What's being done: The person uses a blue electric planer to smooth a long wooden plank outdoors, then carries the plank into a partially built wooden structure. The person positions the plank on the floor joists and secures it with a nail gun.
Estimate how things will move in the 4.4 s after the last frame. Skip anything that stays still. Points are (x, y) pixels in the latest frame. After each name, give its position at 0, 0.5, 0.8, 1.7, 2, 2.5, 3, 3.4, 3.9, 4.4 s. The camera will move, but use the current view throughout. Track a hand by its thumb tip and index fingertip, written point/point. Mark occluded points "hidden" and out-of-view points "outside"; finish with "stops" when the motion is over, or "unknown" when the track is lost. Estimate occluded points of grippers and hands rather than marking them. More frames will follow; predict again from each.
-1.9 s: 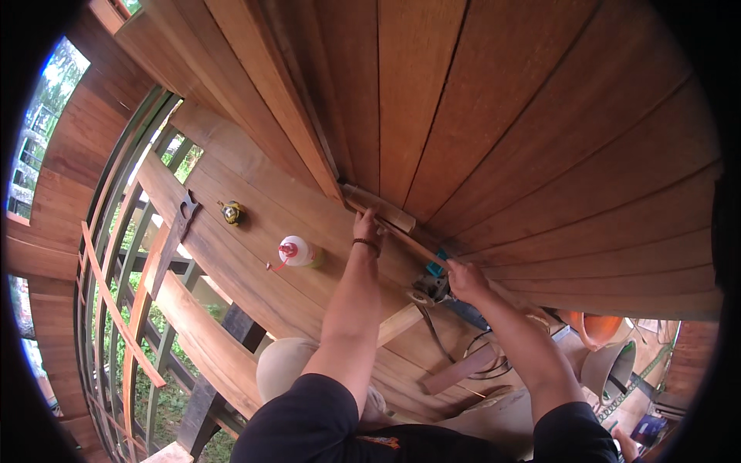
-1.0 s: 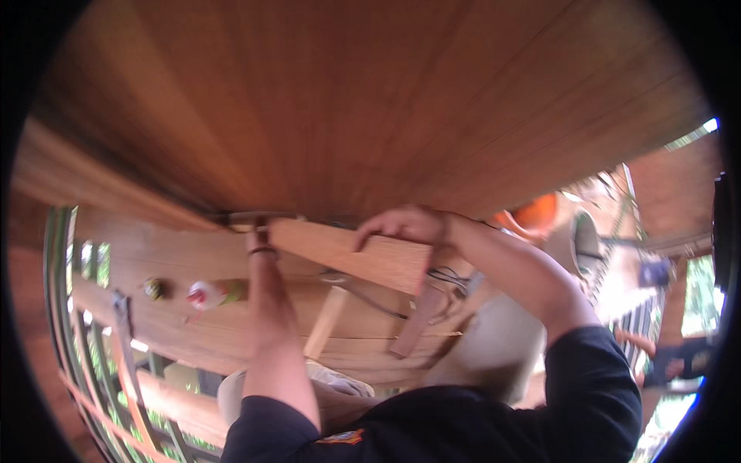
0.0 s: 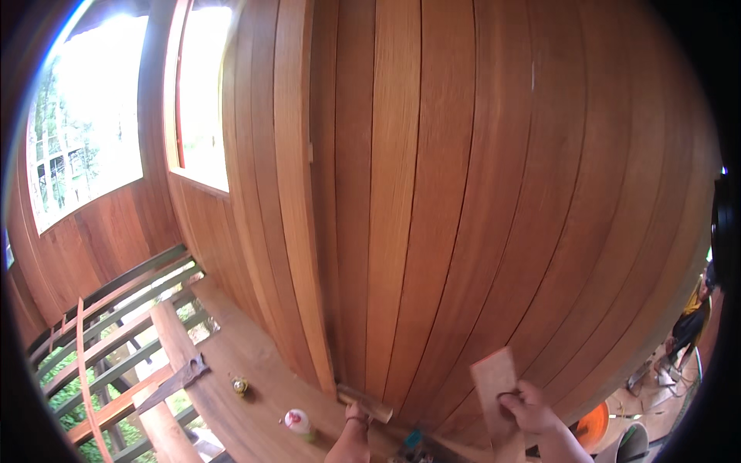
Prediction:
thin wooden board with red end: (498, 399) (444, 439) (391, 409) (382, 412) (386, 415) (386, 417) (400, 426) (396, 422) (386, 428) (387, 421)
blue angle grinder: (415, 441) (415, 441) (415, 441) (415, 441) (415, 441) (415, 441) (430, 458) outside stops
left hand: (354, 394)/(357, 393) (353, 391)/(351, 393) (335, 401)/(354, 395) (354, 390)/(357, 396) stops
right hand: (502, 394)/(499, 387) outside (429, 428)/(418, 409) (407, 423)/(403, 419) (414, 429)/(415, 427) (412, 428)/(418, 425) outside/(448, 462) (436, 448)/(443, 434) (426, 451)/(429, 449) (431, 441)/(433, 439)

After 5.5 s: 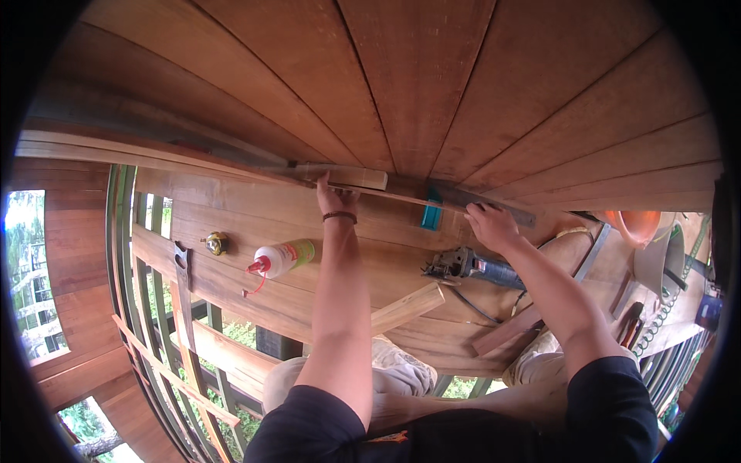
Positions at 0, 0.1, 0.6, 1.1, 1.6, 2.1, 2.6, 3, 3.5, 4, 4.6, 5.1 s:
thin wooden board with red end: (394, 197) (394, 196) (388, 197) (389, 197) (390, 222) (386, 200) (383, 199) (385, 194) (386, 193) (416, 200) (516, 247) (526, 242)
thick pale wood block: (344, 176) (344, 176) (343, 176) (343, 178) (341, 178) (341, 177) (342, 177) (342, 177) (344, 177) (347, 176) (394, 192) (424, 183)
left hand: (324, 171)/(329, 170) (318, 174)/(331, 173) (304, 186)/(332, 180) (308, 189)/(332, 178) (299, 201)/(328, 180) (316, 180)/(329, 175) (317, 180)/(327, 175) (320, 180)/(330, 174) (325, 177)/(333, 172) (326, 167)/(331, 168) (354, 189)/(363, 169) (380, 183)/(391, 157)
right hand: (469, 218)/(472, 212) (471, 217)/(473, 212) (455, 218)/(459, 213) (455, 216)/(458, 211) (460, 248)/(455, 247) (451, 225)/(439, 221) (442, 218)/(444, 213) (443, 210)/(451, 206) (442, 210)/(450, 207) (472, 220)/(477, 219) (552, 288)/(551, 286) (561, 283)/(564, 278)

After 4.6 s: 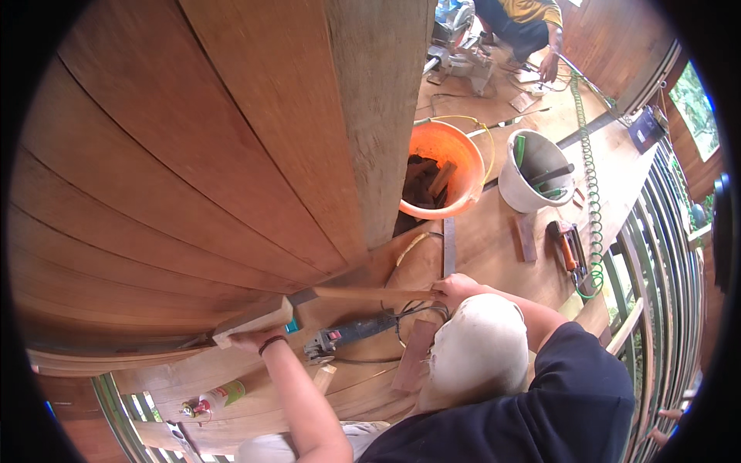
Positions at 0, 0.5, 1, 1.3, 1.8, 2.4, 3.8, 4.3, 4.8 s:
thin wooden board with red end: (376, 294) (393, 281) (395, 275) (398, 269) (404, 266) (405, 268) (386, 280) (388, 276) (500, 269)
thick pale wood block: (255, 322) (255, 310) (252, 325) (246, 328) (237, 320) (234, 321) (229, 328) (237, 315) (246, 315)
left hand: (224, 336)/(231, 318) (225, 328)/(232, 304) (232, 328)/(241, 304) (232, 326)/(238, 312) (232, 317)/(237, 314) (226, 320)/(231, 316) (227, 325)/(223, 324) (239, 315)/(241, 312) (228, 310)/(231, 317)
right hand: (435, 298)/(436, 295) (451, 282)/(452, 276) (450, 277)/(451, 261) (453, 269)/(454, 257) (456, 269)/(459, 259) (460, 269)/(461, 257) (448, 278)/(438, 262) (450, 289)/(455, 281) (518, 302)/(521, 303)

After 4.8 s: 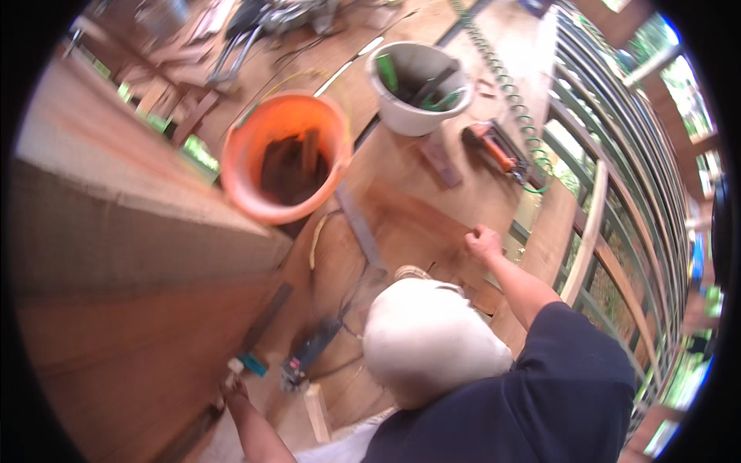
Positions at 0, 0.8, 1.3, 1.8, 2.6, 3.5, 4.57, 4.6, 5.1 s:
thick pale wood block: (234, 370) (235, 385) stops
small reddish wood block: (441, 160) (444, 169) (418, 207) (282, 256) (277, 260) (279, 258) (335, 240) (333, 238) (318, 235)
left hand: (219, 374)/(226, 376) (227, 375)/(233, 380) (255, 336)/(253, 336) (293, 271)/(296, 269) (301, 284)/(296, 276) (281, 310)/(281, 304) (274, 307)/(276, 303) (273, 307)/(275, 304) (258, 312)/(270, 301)
right hand: (471, 236)/(475, 234) (455, 191)/(467, 176) (427, 225)/(430, 211) (300, 263)/(299, 241) (291, 259)/(295, 248) (295, 257)/(296, 249) (349, 256)/(344, 247) (349, 256)/(343, 247) (349, 261)/(336, 251)

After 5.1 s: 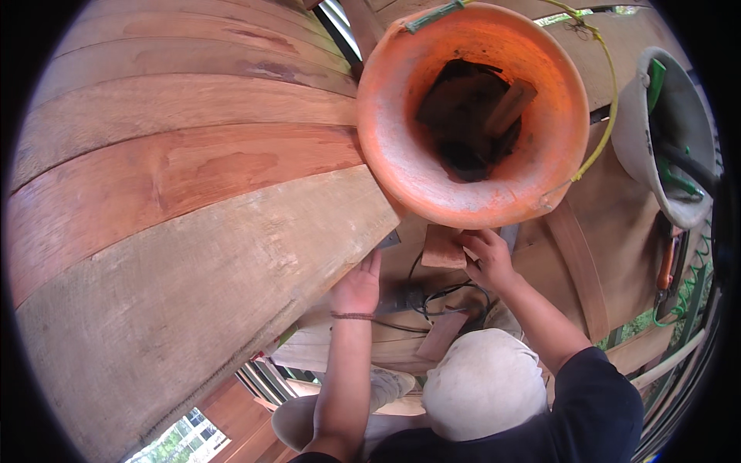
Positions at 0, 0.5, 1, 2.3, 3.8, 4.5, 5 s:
small reddish wood block: (443, 248) (433, 251) (436, 244) (403, 200) (402, 196) (398, 200) (383, 206)
left hand: (335, 252)/(355, 240) (336, 255)/(357, 239) (410, 260)/(415, 238) (390, 224)/(400, 218) (413, 251)/(422, 238) (400, 246)/(404, 230) (386, 231)/(387, 213)
right hand: (463, 253)/(456, 238) (456, 250)/(449, 237) (458, 259)/(455, 244) (421, 207)/(425, 200) (412, 204)/(427, 199) (411, 206)/(426, 202) (406, 208)/(416, 200)

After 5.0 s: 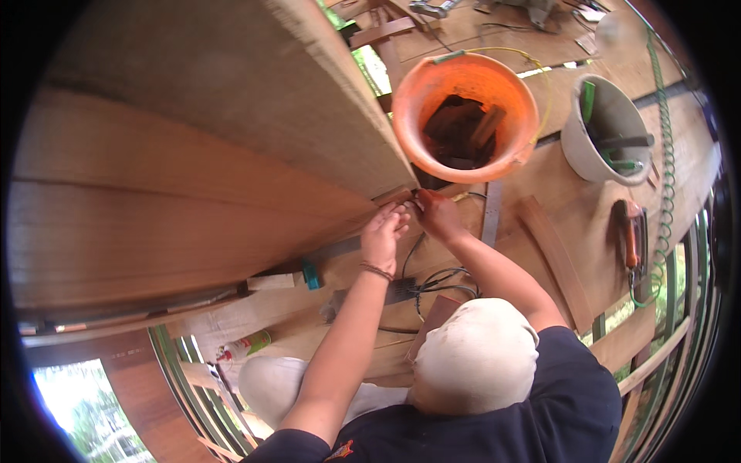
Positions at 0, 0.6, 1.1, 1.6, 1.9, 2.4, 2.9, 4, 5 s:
orange nail gun: (632, 240) (630, 230) (630, 230) (580, 250) (491, 247) (457, 243) (447, 237) (448, 241) (463, 252)
left hand: (397, 214)/(396, 203) (363, 209)/(375, 208) (378, 210)/(393, 213) (384, 207)/(396, 210) (390, 204)/(399, 211) (395, 198)/(403, 207) (393, 196)/(401, 204) (396, 201)/(410, 206) (376, 220)/(385, 219)
right hand: (411, 204)/(419, 199) (621, 247)/(629, 235) (625, 253)/(634, 247) (587, 275)/(591, 243) (508, 266)/(497, 238) (473, 257)/(467, 228) (472, 247)/(455, 225) (473, 247)/(456, 227) (474, 267)/(470, 238)

